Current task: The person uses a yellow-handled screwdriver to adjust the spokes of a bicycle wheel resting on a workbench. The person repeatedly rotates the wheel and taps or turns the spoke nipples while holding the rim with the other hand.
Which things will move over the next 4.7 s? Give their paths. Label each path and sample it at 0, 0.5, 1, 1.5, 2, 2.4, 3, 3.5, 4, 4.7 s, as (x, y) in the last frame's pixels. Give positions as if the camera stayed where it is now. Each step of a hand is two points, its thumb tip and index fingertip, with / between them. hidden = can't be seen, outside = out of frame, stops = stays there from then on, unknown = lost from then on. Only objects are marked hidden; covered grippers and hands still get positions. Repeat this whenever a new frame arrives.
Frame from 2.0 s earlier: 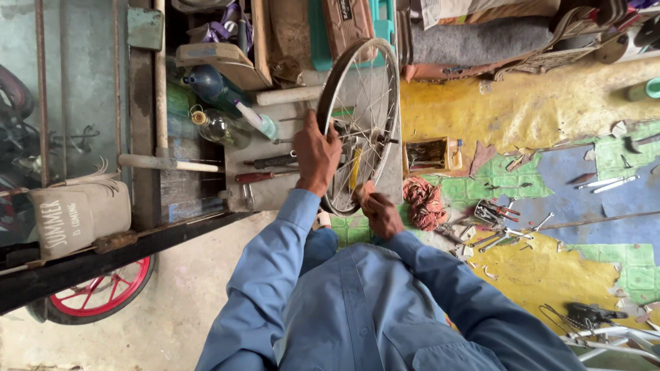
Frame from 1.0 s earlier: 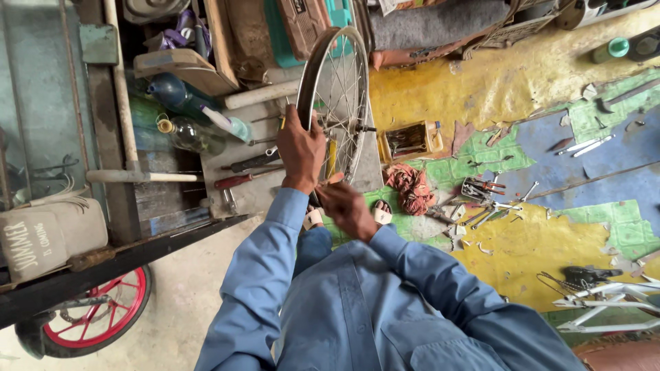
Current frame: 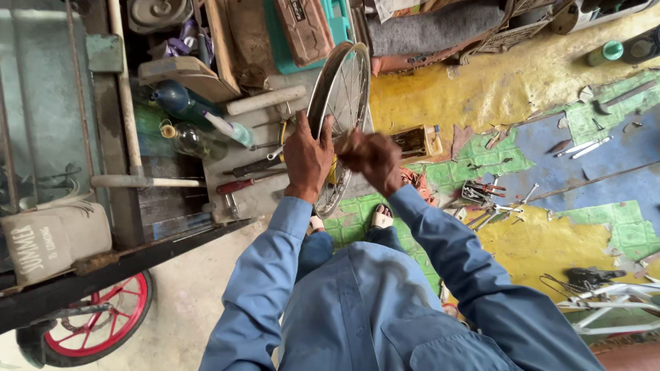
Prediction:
spoked bicycle wheel: (339, 127) (341, 127) (344, 131) (344, 133) (345, 134) (341, 134) (329, 134) (354, 125) (356, 119) (365, 125)
small orange rag: (350, 146) (356, 125) (366, 100) (380, 77) (389, 86) (378, 101) (366, 152) (383, 180) (399, 170) (437, 141)
left hand: (331, 117)/(310, 113) (333, 120)/(303, 113) (337, 128)/(311, 123) (336, 136)/(313, 132) (347, 146)/(325, 150) (329, 141)/(310, 142) (329, 125)/(295, 113) (373, 108)/(364, 76) (374, 92)/(365, 81) (392, 132)/(381, 81)
right hand: (352, 142)/(355, 135) (353, 127)/(356, 121) (372, 104)/(372, 101) (379, 89)/(381, 84) (381, 83)/(376, 82) (379, 100)/(372, 96) (372, 149)/(365, 150) (381, 188)/(381, 184) (391, 186)/(394, 173) (419, 156)/(429, 144)

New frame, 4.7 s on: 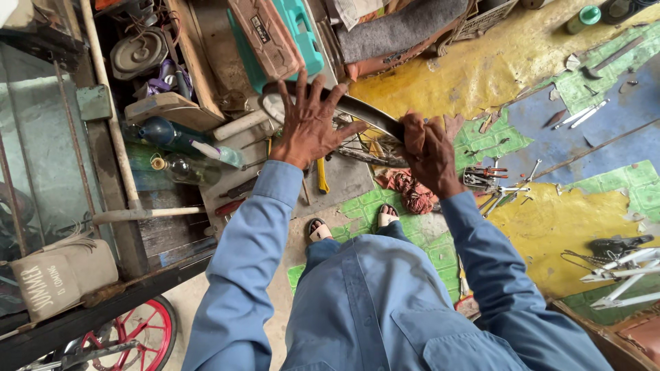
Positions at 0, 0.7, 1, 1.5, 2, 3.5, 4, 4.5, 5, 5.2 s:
spoked bicycle wheel: (340, 128) (351, 129) (344, 134) (333, 138) (332, 135) (324, 130) (322, 130) (320, 130) (315, 132) (312, 135)
small orange rag: (415, 132) (416, 140) (392, 116) (375, 104) (374, 95) (306, 175) (320, 180) (312, 204) (344, 168) (349, 168)
left hand: (364, 129)/(346, 84) (377, 125)/(359, 99) (376, 118)/(360, 87) (357, 113)/(334, 105) (352, 108)/(329, 105) (315, 92)/(292, 93) (308, 92)/(285, 90) (309, 90)/(288, 93) (298, 98)/(278, 104) (292, 102)/(272, 109)
right hand: (401, 149)/(407, 136) (419, 149)/(422, 130) (389, 116)/(389, 117) (367, 112)/(374, 102) (359, 115)/(369, 109) (306, 170)/(303, 167) (324, 199)/(315, 187) (325, 199)/(314, 195) (337, 168)/(341, 169) (346, 172)/(347, 170)

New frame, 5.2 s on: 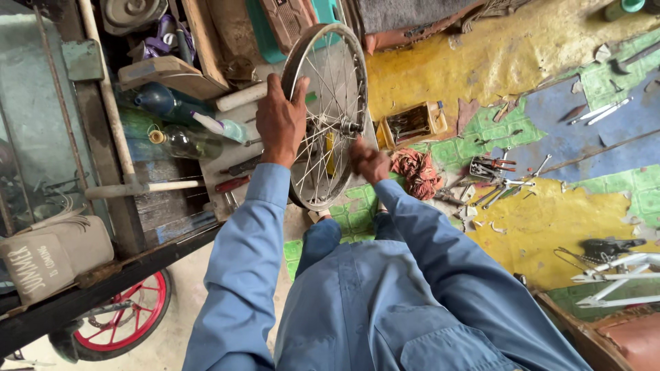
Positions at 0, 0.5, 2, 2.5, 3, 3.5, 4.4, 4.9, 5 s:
spoked bicycle wheel: (326, 117) (314, 123) (333, 134) (296, 163) (260, 168) (244, 157) (208, 39) (215, 44) (216, 43)
small orange rag: (359, 153) (360, 146) (393, 146) (388, 153) (386, 169) (391, 181) (422, 210) (406, 204) (402, 195)
left hand: (307, 79)/(284, 85) (284, 86)/(265, 93) (318, 133)/(304, 121) (285, 165)/(277, 139) (230, 162)/(216, 149) (190, 159)/(187, 160) outside outside outside
right hand: (355, 157)/(357, 155) (352, 138)/(349, 133) (390, 146)/(387, 139) (384, 152)/(385, 148) (380, 165)/(381, 160) (388, 176)/(391, 168) (418, 201)/(421, 197) (406, 199)/(407, 190) (401, 195)/(404, 186)

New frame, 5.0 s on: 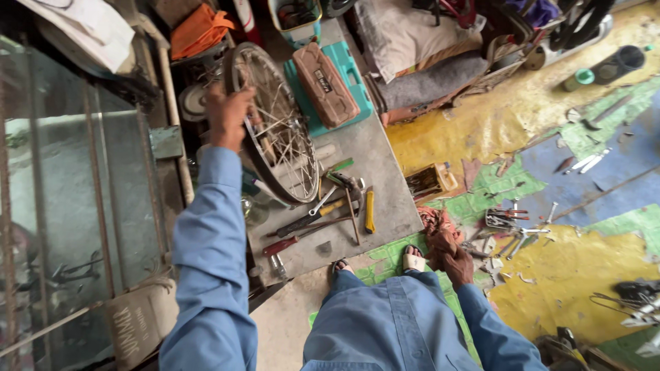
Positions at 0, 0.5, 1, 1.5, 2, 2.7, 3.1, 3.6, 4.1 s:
spoked bicycle wheel: (272, 124) (252, 108) (248, 114) (251, 120) stops
small orange rag: (441, 245) (440, 245) (406, 202) (358, 186) (361, 183) (371, 187) (369, 199) (367, 219) (367, 219)
left hand: (253, 85)/(244, 81) (228, 77)/(219, 75) (224, 90)/(184, 73) (365, 176)/(363, 182) (335, 212)/(328, 213) (352, 217)/(339, 202) (373, 199)/(357, 173) (419, 245)/(410, 194) (380, 244)/(411, 201)
right hand: (441, 245)/(440, 236) (439, 243)/(439, 229) (400, 207)/(409, 194) (356, 192)/(352, 183) (359, 187)/(362, 184) (364, 208)/(361, 196) (381, 214)/(375, 178) (414, 227)/(385, 196) (421, 192)/(419, 167)

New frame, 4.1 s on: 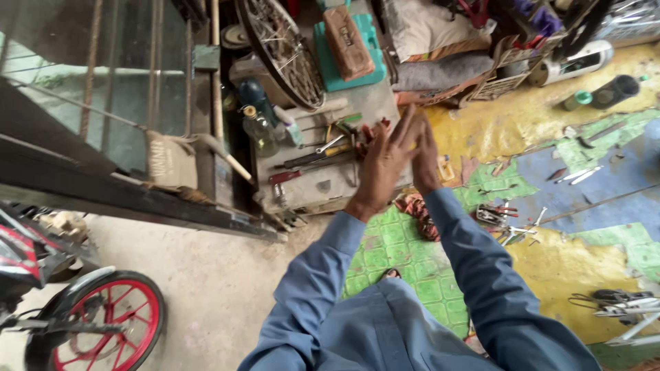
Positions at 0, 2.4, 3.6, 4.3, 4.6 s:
small orange rag: (368, 138) (375, 143) (373, 147) (354, 153) (362, 150)
left hand: (379, 134)/(409, 112) (346, 133)/(347, 110) (369, 124)/(375, 134) (353, 139)/(360, 138) (364, 133)/(369, 141)
right hand: (419, 121)/(420, 106) (372, 160)/(374, 131) (374, 154)/(375, 145) (371, 162)/(377, 156) (371, 151)/(375, 143)

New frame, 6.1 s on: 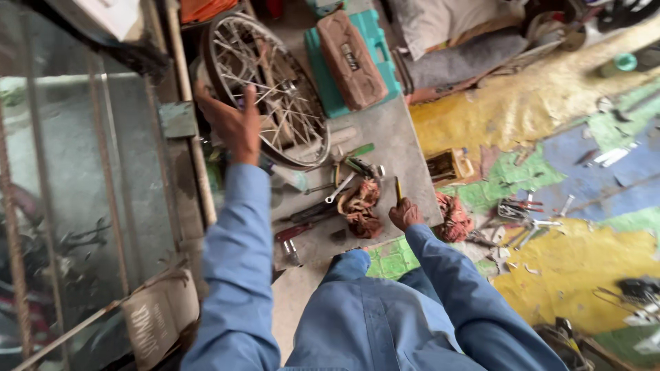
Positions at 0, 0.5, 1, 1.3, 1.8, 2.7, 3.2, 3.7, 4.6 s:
spoked bicycle wheel: (268, 93) (277, 91) (341, 116) (429, 143) (440, 153) (423, 147) (425, 167) (406, 140) (406, 143)
yellow-handled tool: (399, 193) (416, 183) (444, 167) (467, 181) (476, 200) (439, 185) (469, 200) (425, 185) (422, 183)
left hand: (254, 77)/(195, 71) (266, 91)/(243, 79) (337, 123)/(326, 118) (415, 140)/(405, 130) (449, 141)/(441, 124) (438, 111)/(412, 100) (432, 139)/(413, 134) (427, 119)/(402, 98) (420, 118)/(400, 98)
right hand: (388, 201)/(397, 198) (419, 191)/(418, 186) (440, 177)/(439, 182) (461, 192)/(462, 194) (470, 214)/(471, 208) (434, 206)/(434, 208) (464, 218)/(463, 212) (425, 203)/(423, 199) (423, 201)/(417, 197)

